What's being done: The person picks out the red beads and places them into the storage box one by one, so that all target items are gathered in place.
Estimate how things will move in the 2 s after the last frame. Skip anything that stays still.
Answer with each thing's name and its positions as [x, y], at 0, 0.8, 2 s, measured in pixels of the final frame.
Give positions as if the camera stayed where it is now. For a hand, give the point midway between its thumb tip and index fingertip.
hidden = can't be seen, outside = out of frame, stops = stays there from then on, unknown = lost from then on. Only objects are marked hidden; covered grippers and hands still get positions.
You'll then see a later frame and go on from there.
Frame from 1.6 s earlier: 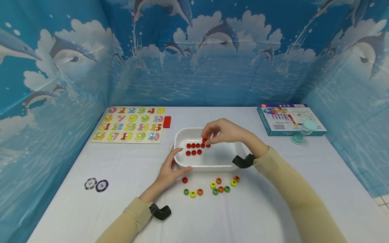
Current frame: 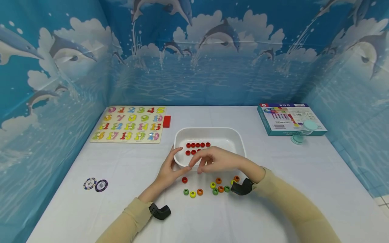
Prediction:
red bead: [185, 180] [184, 180] [207, 138]
right hand: [202, 168] [189, 179] [213, 138]

